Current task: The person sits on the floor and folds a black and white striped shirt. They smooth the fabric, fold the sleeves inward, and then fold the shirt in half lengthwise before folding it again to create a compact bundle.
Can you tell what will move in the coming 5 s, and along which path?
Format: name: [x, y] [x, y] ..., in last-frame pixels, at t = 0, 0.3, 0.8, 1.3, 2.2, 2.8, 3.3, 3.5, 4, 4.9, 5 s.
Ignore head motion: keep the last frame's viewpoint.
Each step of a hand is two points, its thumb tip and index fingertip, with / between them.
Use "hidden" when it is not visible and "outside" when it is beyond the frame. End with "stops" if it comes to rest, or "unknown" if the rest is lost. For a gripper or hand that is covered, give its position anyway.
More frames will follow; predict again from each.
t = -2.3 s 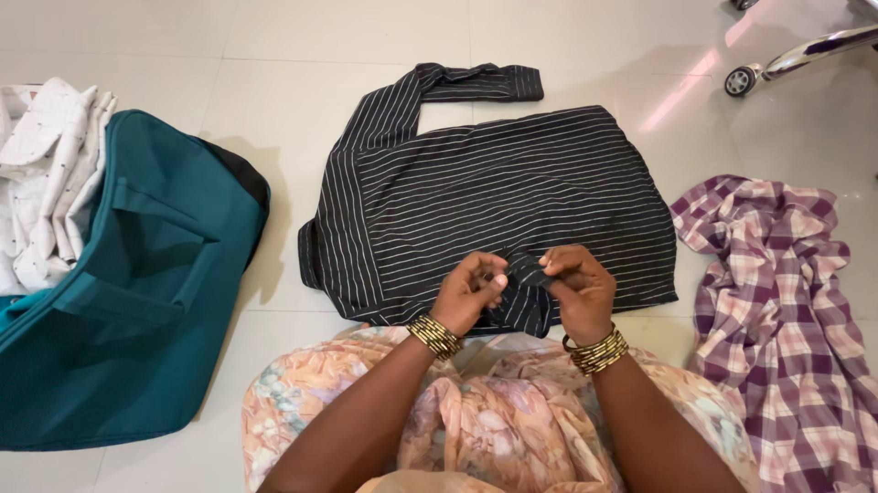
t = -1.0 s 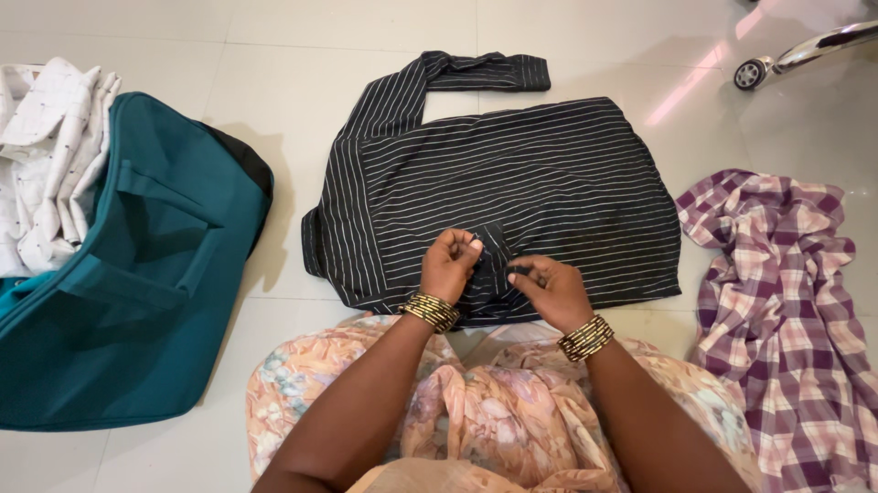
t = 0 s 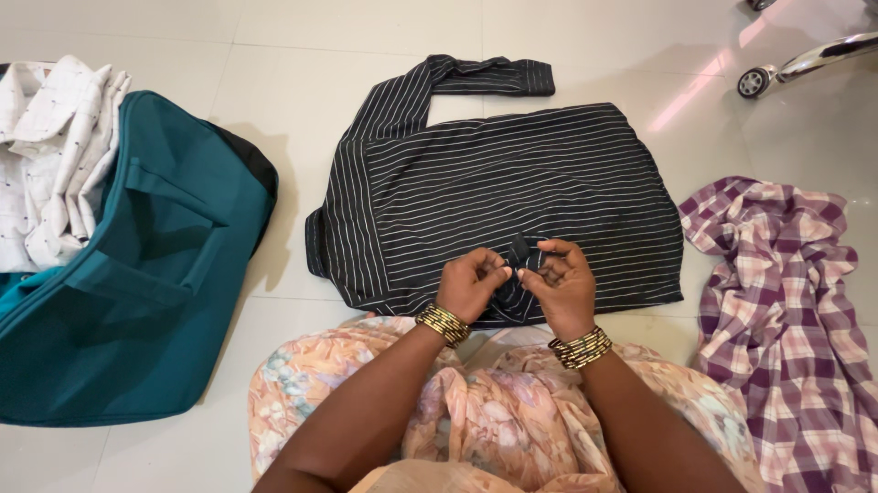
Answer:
left hand: [508, 270]/[501, 269] [505, 271]/[499, 272] [504, 274]/[501, 276] [497, 273]/[498, 278] [503, 281]/[498, 280] [497, 273]/[498, 279] [496, 273]/[497, 281] stops
right hand: [523, 272]/[540, 244] [526, 270]/[535, 246] [517, 278]/[533, 248] [528, 274]/[532, 249] [514, 276]/[531, 252] [520, 272]/[536, 249] [519, 275]/[531, 251] [517, 277]/[529, 253] [520, 279]/[532, 253] [501, 289]/[518, 250] [499, 287]/[516, 249]

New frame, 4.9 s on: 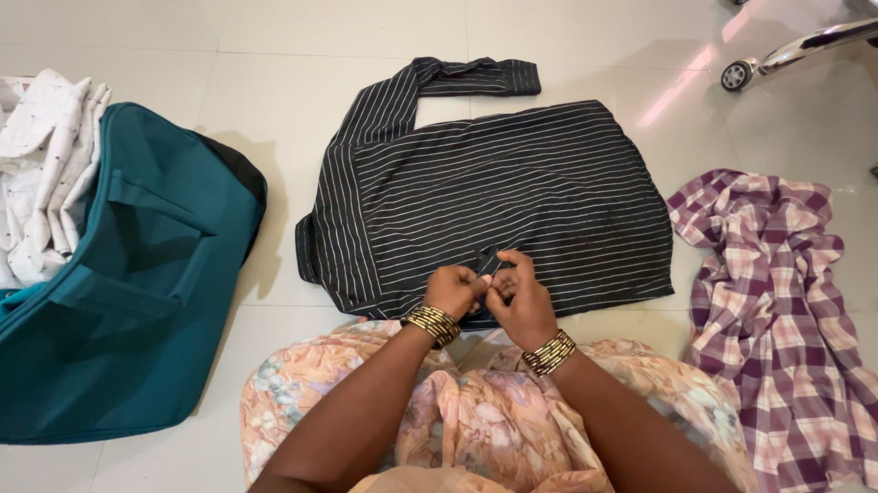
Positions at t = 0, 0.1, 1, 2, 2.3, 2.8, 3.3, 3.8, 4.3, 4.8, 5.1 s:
left hand: [490, 278]/[482, 291] [486, 274]/[482, 287] [483, 274]/[478, 287] [479, 267]/[476, 282] [481, 266]/[474, 280] [479, 266]/[474, 286] [475, 268]/[470, 282] [478, 270]/[476, 284] [473, 272]/[466, 288] [489, 276]/[486, 284] [480, 276]/[477, 286]
right hand: [490, 291]/[505, 252] [488, 289]/[502, 251] [486, 287]/[484, 271] [489, 278]/[499, 256] [489, 281]/[493, 271] [487, 282]/[490, 271] [486, 284]/[485, 274] [490, 282]/[490, 275] [485, 284]/[486, 278] [502, 276]/[503, 279] [492, 282]/[492, 277]

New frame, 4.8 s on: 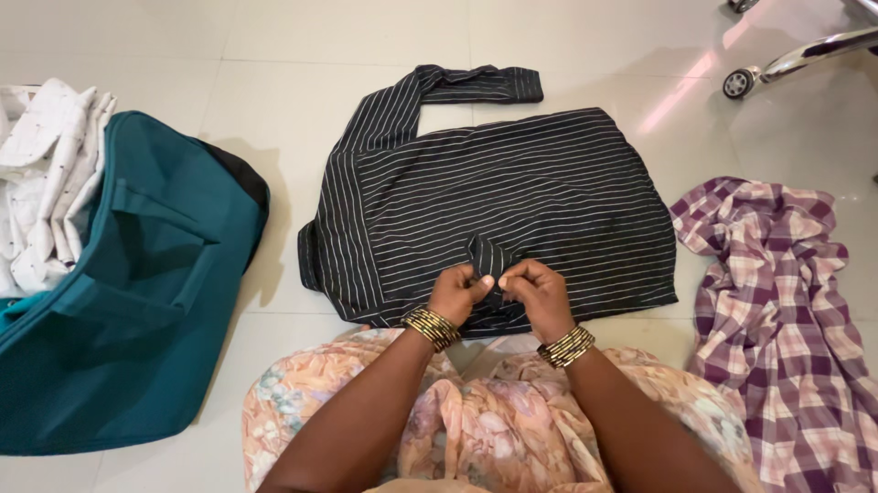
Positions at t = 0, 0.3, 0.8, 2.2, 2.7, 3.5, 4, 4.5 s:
black and white striped shirt: [487, 212] [489, 222] [490, 218] [486, 218] [497, 212] [513, 209] [520, 208] [502, 213]
left hand: [492, 280]/[490, 288] [484, 281]/[481, 291] [495, 280]/[496, 286] [469, 332]/[462, 295] [444, 290]/[423, 257] [432, 280]/[425, 270] [471, 292]/[469, 262] [464, 314]/[462, 266]
right hand: [505, 280]/[505, 283] [494, 287]/[495, 281] [496, 292]/[503, 258] [586, 240]/[590, 237] [618, 197]/[622, 203] [679, 186]/[659, 174] [667, 164]/[694, 146] [646, 199]/[668, 181]

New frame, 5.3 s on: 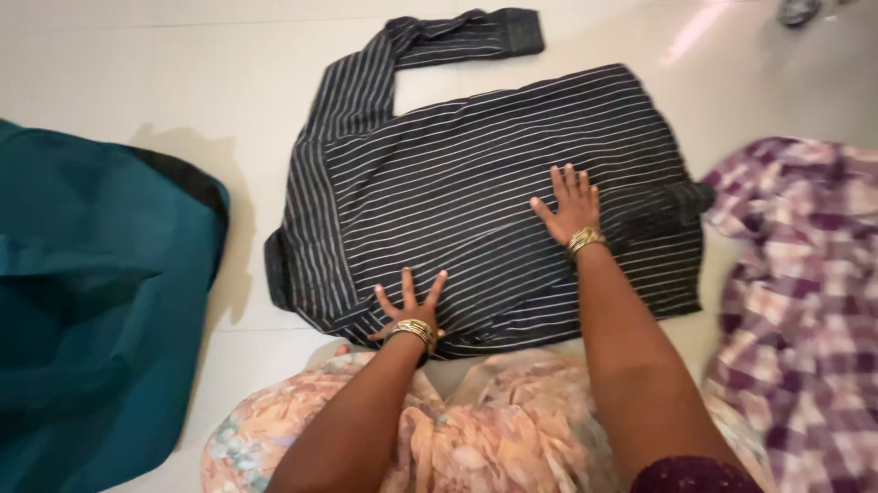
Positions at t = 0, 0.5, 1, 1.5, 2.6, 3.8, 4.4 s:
black and white striped shirt: [491, 208] [481, 223] [476, 241] [465, 239] [475, 243] [483, 229] [473, 237]
left hand: [447, 336]/[443, 273] [455, 299]/[429, 264] [334, 304]/[325, 293] [376, 311]/[361, 308] [452, 332]/[461, 308] [484, 340]/[493, 299] [489, 354]/[494, 309]
right hand: [527, 199]/[550, 166] [514, 318]/[517, 288] [452, 356]/[454, 338] [441, 355]/[437, 339] [457, 412]/[439, 369] [531, 177]/[543, 145] [461, 132]/[472, 116]

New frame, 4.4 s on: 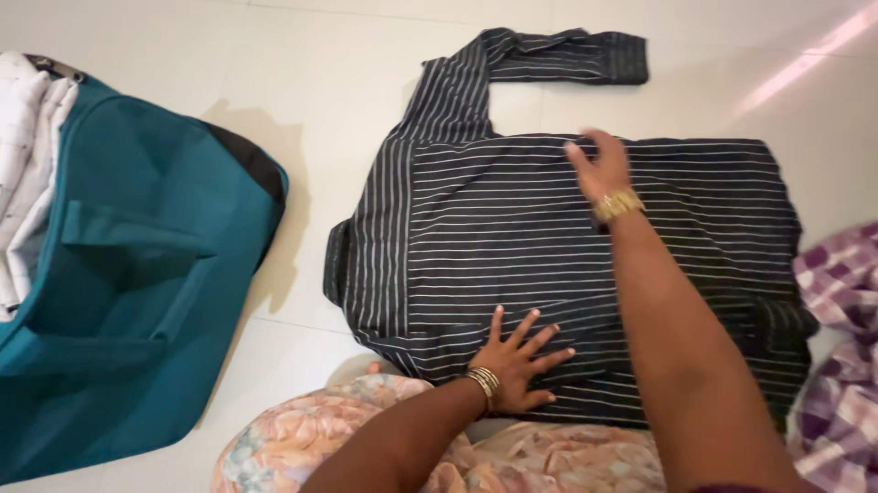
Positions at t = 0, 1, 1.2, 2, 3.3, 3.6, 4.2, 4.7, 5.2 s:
black and white striped shirt: [562, 267] [552, 256] [547, 257] [555, 298] [612, 305] [613, 305] [565, 289] [556, 289] [579, 291]
left hand: [555, 399]/[570, 351] [547, 403]/[562, 356] [543, 399]/[556, 352] [501, 431]/[488, 382] [499, 438]/[477, 423] [506, 449]/[476, 443] [444, 230]/[432, 253] [385, 225]/[398, 229] [370, 259]/[391, 266]
right hand: [571, 151]/[585, 136] [553, 104]/[583, 81] [548, 65]/[571, 36] [686, 293]/[677, 319] [706, 268]/[689, 283] [696, 280]/[702, 282] [653, 318]/[647, 279] [717, 245]/[739, 229] [696, 245]/[697, 241]

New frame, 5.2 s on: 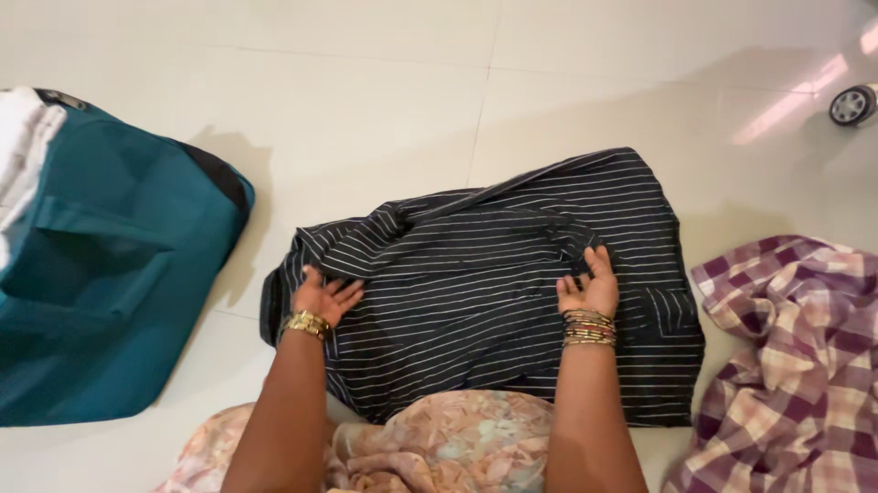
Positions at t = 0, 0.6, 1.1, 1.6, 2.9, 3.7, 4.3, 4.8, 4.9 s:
black and white striped shirt: [491, 294] [476, 316] [465, 342] [485, 328] [479, 286] stops
left hand: [304, 264]/[331, 271] [252, 367]/[277, 356] [280, 386]/[302, 379] [404, 356]/[404, 346] [441, 365]/[442, 337] [393, 331]/[392, 319] [393, 343]/[401, 325] [426, 347]/[425, 335] [425, 348]/[423, 333]
right hand: [590, 252]/[603, 248] [580, 266]/[578, 249] [565, 295]/[557, 275] [420, 414]/[415, 393] [457, 341]/[448, 332] [439, 372]/[423, 345] [459, 305]/[451, 321] [449, 333]/[447, 328] [447, 341]/[440, 321]

